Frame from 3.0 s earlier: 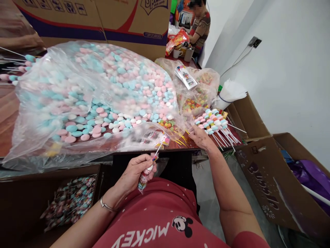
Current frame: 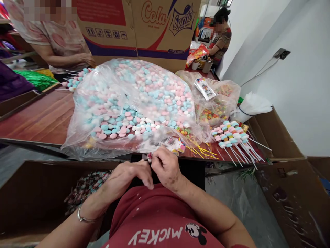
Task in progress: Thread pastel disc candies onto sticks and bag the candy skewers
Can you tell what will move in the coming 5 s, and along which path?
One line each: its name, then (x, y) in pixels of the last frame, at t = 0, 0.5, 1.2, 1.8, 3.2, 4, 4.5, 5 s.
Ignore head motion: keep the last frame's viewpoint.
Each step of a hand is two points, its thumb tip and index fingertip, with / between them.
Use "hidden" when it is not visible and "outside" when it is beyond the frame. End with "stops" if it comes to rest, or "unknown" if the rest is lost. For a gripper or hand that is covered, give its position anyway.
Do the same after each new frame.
bagged candy skewer: (146, 160) (88, 146) hidden hidden hidden hidden hidden hidden
clear printed candy bag: hidden (153, 142) (163, 146) (170, 157) (173, 160) (168, 161) (155, 161) (151, 160)
pastel candy skewer: hidden hidden hidden hidden hidden (229, 129) (191, 147) (191, 149)
left hand: (135, 165)/(146, 184) (107, 152)/(104, 157) (138, 159)/(144, 156) (171, 166)/(167, 166) (175, 158)/(172, 163) (173, 155)/(171, 160) (164, 154)/(161, 158) (164, 154)/(159, 161)
right hand: (154, 159)/(153, 167) (161, 144)/(159, 147) (172, 148)/(171, 148) (181, 153)/(178, 151) (183, 159)/(183, 156) (249, 149)/(243, 144) (219, 152)/(211, 148) (218, 152)/(212, 149)

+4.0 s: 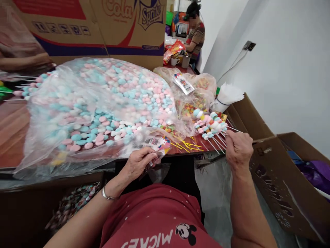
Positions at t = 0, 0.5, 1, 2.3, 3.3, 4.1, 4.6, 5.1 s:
clear printed candy bag: (151, 161) (136, 164) (132, 163) (133, 165) (137, 158) (139, 151) stops
pastel candy skewer: (207, 120) (173, 143) (172, 145) (167, 152) (163, 150) (157, 145) (154, 145) (154, 143)
left hand: (156, 154)/(155, 160) (145, 155)/(144, 160) (145, 155)/(142, 163) (145, 160)/(142, 165) (141, 151)/(146, 151) (142, 144)/(141, 147) stops
right hand: (225, 136)/(221, 132) (199, 144)/(191, 141) (197, 144)/(191, 141) (189, 145)/(184, 147) (187, 145)/(182, 147) (180, 155)/(173, 152) (177, 154)/(170, 152) (175, 152)/(170, 151)

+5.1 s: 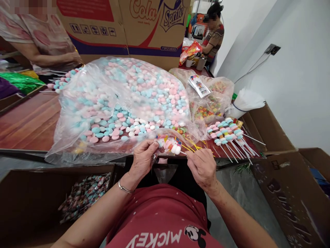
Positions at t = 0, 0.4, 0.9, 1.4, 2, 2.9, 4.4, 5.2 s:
clear printed candy bag: (154, 149) (147, 153) (149, 158) (147, 160) (146, 165) (144, 166) (151, 172) (155, 164)
pastel candy skewer: (169, 145) (183, 142) (180, 145) (179, 147) (175, 156) (170, 157) (169, 164) (168, 161)
left hand: (159, 144)/(157, 146) (153, 144)/(153, 147) (157, 151)/(155, 157) (155, 152)/(152, 159) (158, 158)/(151, 165) (156, 160)/(152, 163) (170, 177)/(166, 170) (169, 170)/(171, 160)
right hand: (189, 155)/(184, 154) (205, 153)/(199, 153) (206, 150)/(199, 148) (205, 150)/(198, 148) (200, 153)/(194, 153) (194, 152)/(191, 154) (191, 158)/(195, 165) (189, 160)/(189, 167)

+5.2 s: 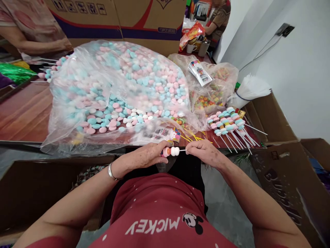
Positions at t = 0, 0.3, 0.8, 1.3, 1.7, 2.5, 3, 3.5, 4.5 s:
clear printed candy bag: (154, 154) (152, 154) (153, 154) (158, 141) (157, 110) (150, 125) (147, 120) (153, 127) (164, 120)
pastel candy skewer: (167, 152) (168, 151) (166, 152) (167, 145) (173, 133) (164, 137) (165, 137) (165, 139) (167, 139)
left hand: (168, 160)/(170, 150) (163, 165)/(161, 157) (163, 164)/(162, 156) (163, 150)/(168, 138) (162, 147)/(161, 145) (160, 106)/(158, 115) (163, 112)/(163, 121) (157, 103)/(156, 113) (178, 122)/(173, 126)
right hand: (188, 150)/(188, 157) (191, 147)/(191, 154) (190, 148)/(192, 156) (184, 150)/(183, 155) (184, 151)/(180, 155) (181, 158)/(176, 160) (180, 157)/(174, 155) (178, 158)/(173, 160) (172, 159)/(168, 164)

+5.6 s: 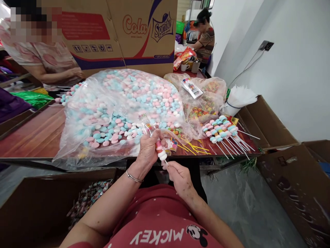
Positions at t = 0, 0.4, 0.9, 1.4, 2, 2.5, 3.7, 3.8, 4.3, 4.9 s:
clear printed candy bag: (152, 134) (151, 133) (148, 135) (149, 133) (147, 137) (151, 137) (151, 137) (150, 137) (166, 135) (162, 152)
pastel candy skewer: (160, 149) (163, 146) (158, 147) (156, 148) (155, 148) (155, 145) (153, 140) (152, 139) (167, 136) (162, 152)
left hand: (162, 128)/(160, 129) (171, 139)/(169, 139) (148, 123)/(150, 125) (147, 122)/(156, 126) (151, 125)/(148, 129) (164, 135)/(160, 137) (166, 137)/(161, 139) (163, 134)/(159, 139) (144, 141)/(140, 135) (166, 148)/(170, 150)
right hand: (167, 166)/(162, 171) (174, 162)/(170, 164) (170, 164)/(165, 162) (165, 166)/(159, 172) (168, 163)/(164, 162) (165, 162)/(160, 166) (168, 158)/(164, 159) (169, 159)/(165, 160) (185, 149)/(184, 158) (176, 137)/(182, 147)

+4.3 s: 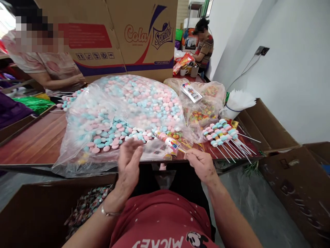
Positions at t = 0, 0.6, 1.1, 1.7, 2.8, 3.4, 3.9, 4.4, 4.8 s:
clear printed candy bag: (167, 140) (163, 157) (159, 164) (158, 167) (144, 182) (148, 191) (151, 173) (146, 183) (146, 185)
pastel candy skewer: (168, 141) (163, 157) (159, 164) (158, 167) (145, 181) (149, 191) (152, 173) (147, 181) (147, 182)
left hand: (145, 146)/(141, 140) (167, 153)/(171, 155) (162, 143)/(163, 149) (161, 152)/(159, 154) (161, 168)/(157, 177) (166, 183)/(160, 189) (158, 170)/(157, 176) (153, 170)/(150, 174) (154, 169)/(150, 174)
right hand: (186, 154)/(185, 163) (177, 142)/(184, 152) (164, 145)/(162, 131) (161, 153)/(164, 153) (166, 162)/(160, 161) (164, 178)/(168, 183) (191, 152)/(187, 151) (192, 146)/(190, 148) (195, 143)/(194, 143)

